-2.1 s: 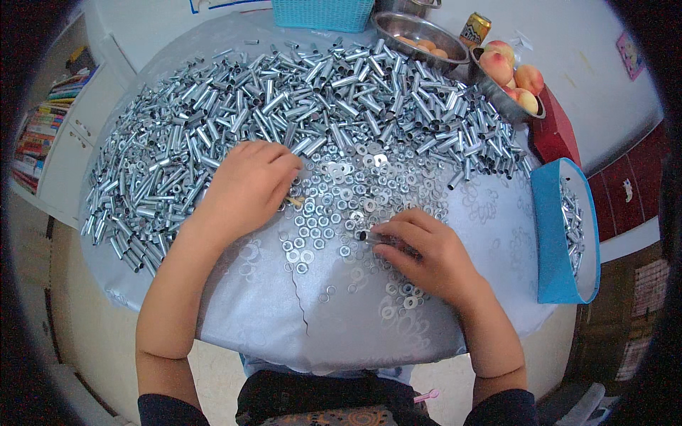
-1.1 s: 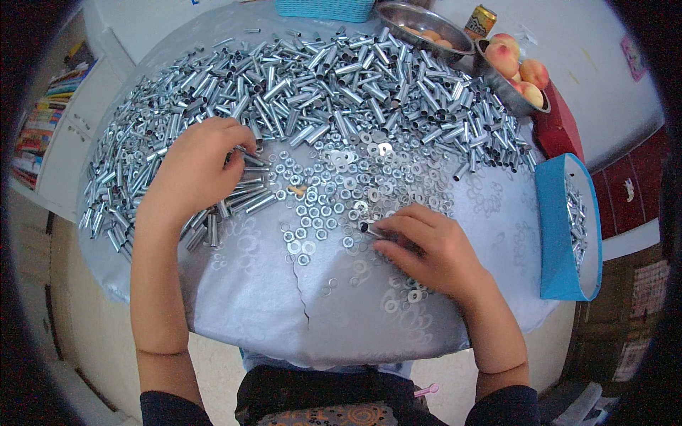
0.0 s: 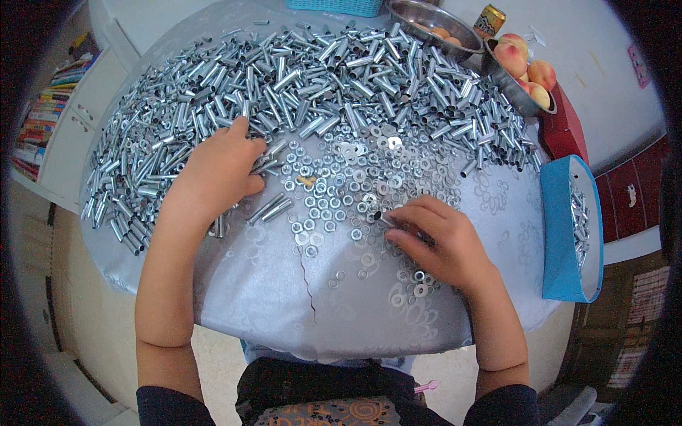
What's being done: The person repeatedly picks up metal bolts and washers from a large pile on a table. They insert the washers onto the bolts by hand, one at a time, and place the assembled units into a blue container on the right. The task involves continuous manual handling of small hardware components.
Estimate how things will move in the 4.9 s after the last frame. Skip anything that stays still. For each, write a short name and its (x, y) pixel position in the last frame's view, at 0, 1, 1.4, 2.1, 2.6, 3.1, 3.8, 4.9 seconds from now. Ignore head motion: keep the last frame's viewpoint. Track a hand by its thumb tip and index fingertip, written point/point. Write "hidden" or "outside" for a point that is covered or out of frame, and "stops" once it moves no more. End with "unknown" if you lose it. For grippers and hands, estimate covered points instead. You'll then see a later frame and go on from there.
steel sleeve tube: (385, 219) (402, 207) (394, 216) (394, 220) (393, 223) (389, 219) (398, 226) hidden
long steel bolt: hidden hidden hidden (324, 218) (310, 223) (370, 219) (383, 224) (378, 225)
bunch of steel bolts: (259, 170) (329, 180) (343, 174) stops
left hand: (250, 185)/(257, 150) (327, 195)/(338, 152) (319, 191)/(310, 178) (318, 213)/(311, 203) (312, 235)/(307, 221) (356, 236)/(347, 225) (374, 226)/(373, 216) (369, 234)/(380, 209)
right hand: (397, 237)/(397, 219) (409, 227)/(413, 206) (402, 232)/(404, 212) (401, 233)/(402, 213) (398, 237)/(402, 217) (397, 237)/(396, 185) (402, 241)/(389, 190) (412, 248)/(406, 222)

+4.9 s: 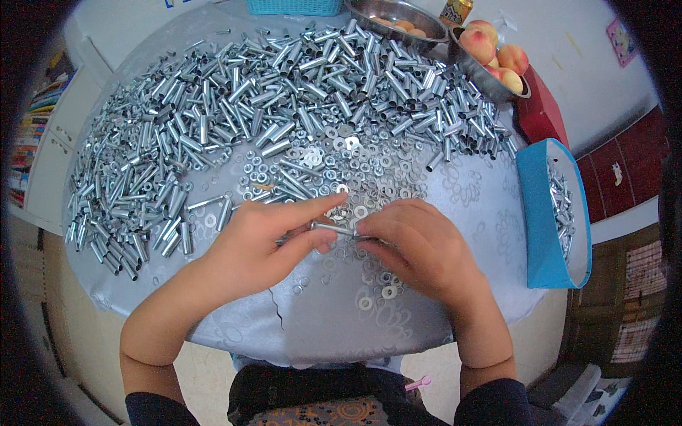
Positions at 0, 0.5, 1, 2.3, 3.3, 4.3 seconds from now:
steel sleeve tube: hidden (353, 218) (342, 200) (328, 186) (341, 214) (343, 215)
long steel bolt: (336, 229) (346, 217) (336, 200) (323, 187) (337, 214) (340, 215)
flat steel washer: hidden hidden hidden (361, 236) (361, 211) (358, 214)
left hand: (326, 240)/(337, 212) (330, 221)/(339, 229) (322, 207)/(332, 214) (311, 191)/(321, 203) (324, 218)/(330, 222) (322, 220)/(331, 225)
right hand: (373, 251)/(364, 225) (365, 246)/(368, 213) (367, 258)/(369, 238) (377, 248)/(370, 231) (378, 230)/(373, 218) (372, 230)/(374, 212)

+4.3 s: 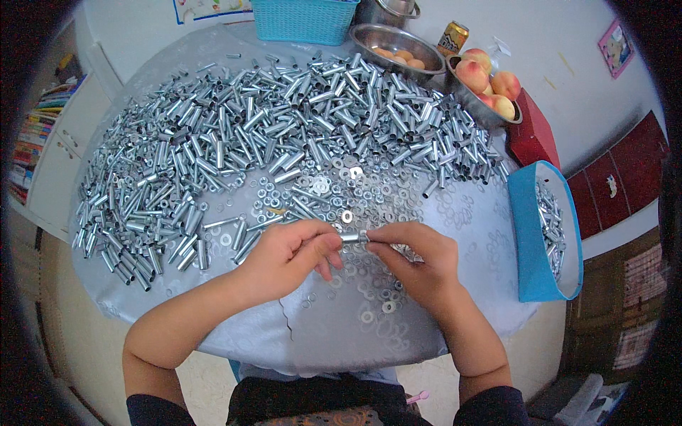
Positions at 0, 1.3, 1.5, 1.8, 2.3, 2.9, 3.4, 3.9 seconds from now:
steel sleeve tube: (348, 237) (323, 197) (325, 197) (330, 200) (336, 211) (345, 229) (347, 237) (348, 241)
long steel bolt: (345, 237) (319, 198) (322, 198) (327, 201) (334, 211) (343, 229) (344, 237) (345, 241)
flat steel washer: (362, 236) (335, 194) (337, 194) (342, 199) (347, 209) (357, 228) (359, 237) (361, 241)
steel hex nut: hidden hidden hidden hidden (358, 209) (367, 227) (366, 237) (370, 243)
left hand: (330, 242)/(337, 246) (308, 203)/(320, 210) (310, 203)/(321, 212) (313, 204)/(325, 211) (321, 219)/(329, 222) (331, 235)/(336, 236) (332, 242)/(336, 241) (332, 246)/(336, 242)
right hand: (374, 251)/(376, 235) (339, 254)/(334, 231) (340, 253)/(338, 231) (337, 252)/(341, 232) (367, 244)/(372, 225) (373, 241)/(380, 222) (367, 243)/(371, 240) (363, 263)/(367, 242)

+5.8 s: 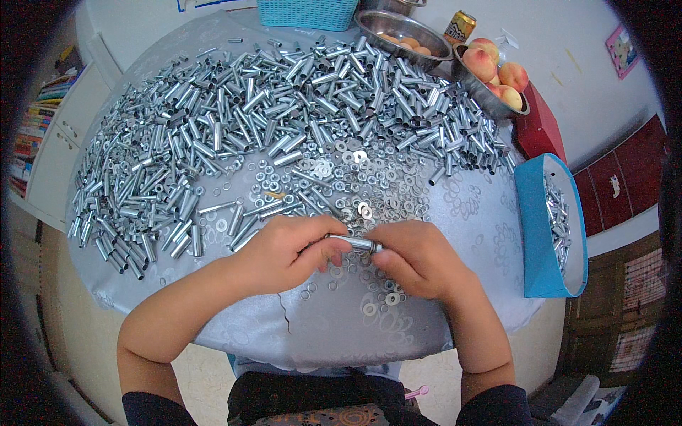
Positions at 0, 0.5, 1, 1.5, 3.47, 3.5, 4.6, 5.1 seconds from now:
steel sleeve tube: (358, 244) (360, 246) (356, 239) (354, 236) (351, 246) (352, 248) (359, 259) hidden
long steel bolt: (355, 243) (357, 244) (353, 238) (351, 235) (349, 245) (350, 247) (358, 259) hidden
left hand: (338, 245)/(343, 241) (340, 247)/(344, 242) (340, 245)/(342, 243) (337, 240)/(339, 238) (338, 257)/(342, 234) (338, 258)/(344, 235) (339, 275)/(344, 249) (340, 249)/(340, 222)
right hand: (369, 260)/(377, 250) (366, 263)/(373, 242) (367, 263)/(373, 236) (369, 263)/(372, 245) (354, 257)/(364, 261) (355, 258)/(363, 266) (369, 267)/(365, 273) (553, 168)/(528, 146)

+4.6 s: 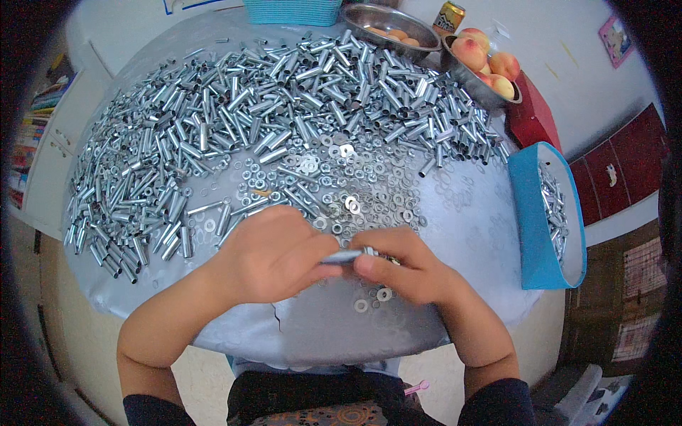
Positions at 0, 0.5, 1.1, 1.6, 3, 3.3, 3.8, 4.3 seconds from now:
long steel bolt: hidden hidden hidden hidden (331, 233) (331, 240) (361, 232) (360, 215)
steel sleeve tube: hidden hidden hidden hidden (273, 155) (273, 155) (277, 157) (302, 193)
left hand: (326, 272)/(330, 245) (326, 246)/(324, 217) (286, 196)/(291, 180) (274, 207)/(291, 176) (248, 169)/(252, 157) (257, 170)/(255, 159) (261, 169)/(257, 159) (290, 205)/(290, 184)
right hand: (355, 263)/(352, 269) (547, 155)/(520, 134) (442, 153)/(434, 153) (349, 243)/(341, 224) (350, 244)/(355, 227) (351, 248)/(356, 233) (364, 225)/(365, 217) (357, 228)/(360, 211)

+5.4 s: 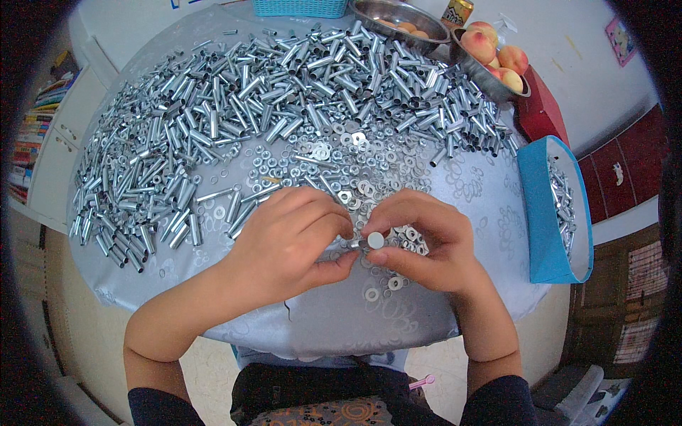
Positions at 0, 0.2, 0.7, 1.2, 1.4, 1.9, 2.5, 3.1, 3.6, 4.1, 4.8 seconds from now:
long steel bolt: (375, 241) (373, 244) (363, 251) (348, 257) (345, 251) (344, 245) (342, 226) (343, 231) (349, 223) (345, 213) (342, 199)
steel sleeve tube: (351, 245) (352, 248) (347, 254) (346, 259) hidden hidden hidden (351, 236) (355, 227) (351, 217) (345, 202)
left hand: (345, 255)/(343, 235) (343, 265)/(344, 235) (341, 274)/(346, 236) (340, 272)/(343, 239) (341, 266)/(341, 237) (338, 259)/(341, 234) (337, 239)/(338, 216) (333, 238)/(333, 219) (333, 230)/(337, 207) (328, 221)/(331, 198) (321, 189)/(324, 181)
right hand: (371, 256)/(371, 228) (371, 260)/(369, 234) (366, 268)/(362, 243) (363, 268)/(356, 238) (364, 273)/(360, 234) (369, 252)/(363, 223) (359, 252)/(361, 238) (361, 254)/(359, 240) (370, 243)/(362, 228) (375, 247)/(374, 230) (373, 232)/(373, 221)

